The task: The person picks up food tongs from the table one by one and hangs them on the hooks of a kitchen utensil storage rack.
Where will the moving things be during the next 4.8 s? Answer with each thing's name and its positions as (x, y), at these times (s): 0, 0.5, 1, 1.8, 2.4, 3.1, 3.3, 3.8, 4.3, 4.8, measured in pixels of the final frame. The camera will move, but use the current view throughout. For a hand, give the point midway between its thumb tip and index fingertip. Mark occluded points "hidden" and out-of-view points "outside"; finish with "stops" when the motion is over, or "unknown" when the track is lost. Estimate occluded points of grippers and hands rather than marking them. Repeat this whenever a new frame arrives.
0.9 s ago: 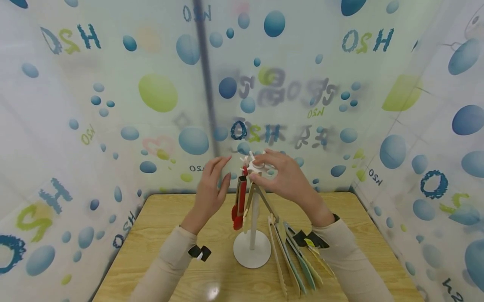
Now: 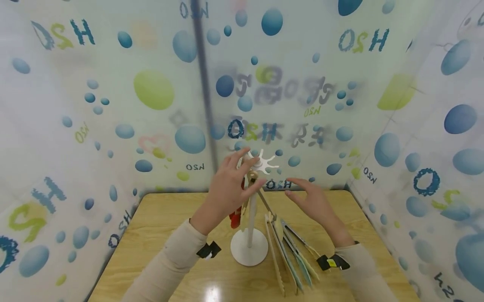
yellow and steel tongs: (307, 252) (307, 252) (304, 251) (302, 250) (302, 248) (300, 242) (300, 241) (302, 229) (298, 211) (297, 201)
right hand: (282, 186) (288, 225) (289, 241) (290, 242) (289, 243) (293, 245) (293, 244) (292, 223) (289, 204) (287, 194)

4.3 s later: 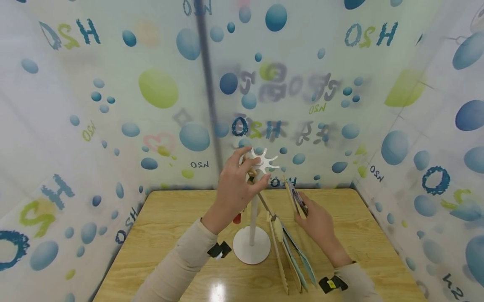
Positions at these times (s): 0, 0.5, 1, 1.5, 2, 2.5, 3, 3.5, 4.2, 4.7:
yellow and steel tongs: (300, 210) (297, 198) (295, 198) (293, 200) (288, 202) (286, 201) (283, 200) (278, 200) (272, 198) (269, 195)
right hand: (293, 202) (291, 193) (289, 195) (288, 200) (283, 202) (282, 200) (279, 198) (273, 198) stops

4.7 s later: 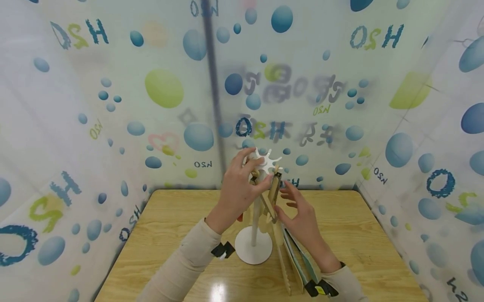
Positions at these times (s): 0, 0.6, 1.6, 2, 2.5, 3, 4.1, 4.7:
teal and steel tongs: (299, 256) (299, 256) (295, 254) (294, 252) (295, 250) (295, 249) (297, 243) (297, 226)
left hand: (264, 168) (264, 168) (264, 168) (262, 169) (262, 169) (270, 166) (275, 166) (275, 166)
right hand: (276, 195) (289, 191) (287, 243) (287, 243) (286, 244) (287, 243) (290, 231) (290, 214)

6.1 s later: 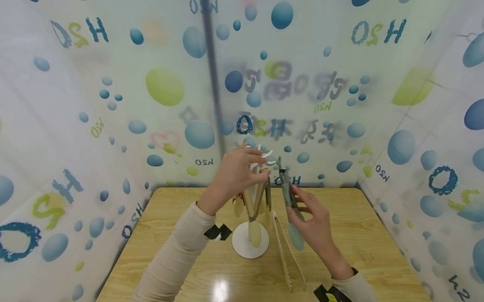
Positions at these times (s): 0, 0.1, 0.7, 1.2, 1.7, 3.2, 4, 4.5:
teal and steel tongs: (290, 206) (290, 206) (285, 209) (281, 205) (277, 201) (270, 198) (267, 201) (267, 201)
right hand: (287, 198) (286, 199) (281, 202) (277, 200) (275, 196) (271, 193) (283, 210) (281, 233)

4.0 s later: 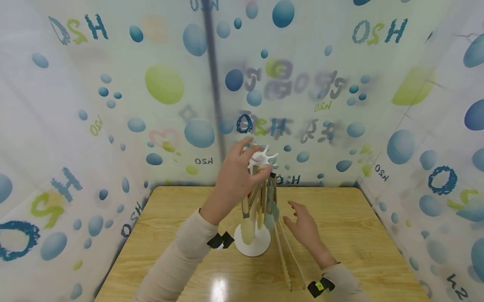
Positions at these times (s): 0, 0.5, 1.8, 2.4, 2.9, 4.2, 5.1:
beige plastic tongs: (287, 252) (286, 252) (289, 235) (294, 204) (291, 189) (282, 181) (275, 180)
left hand: (263, 159) (266, 160) (267, 155) (265, 149) (262, 148) (257, 151) (255, 151)
right hand: (282, 209) (281, 232) (283, 224) (287, 199) (286, 187) (278, 185) (277, 186)

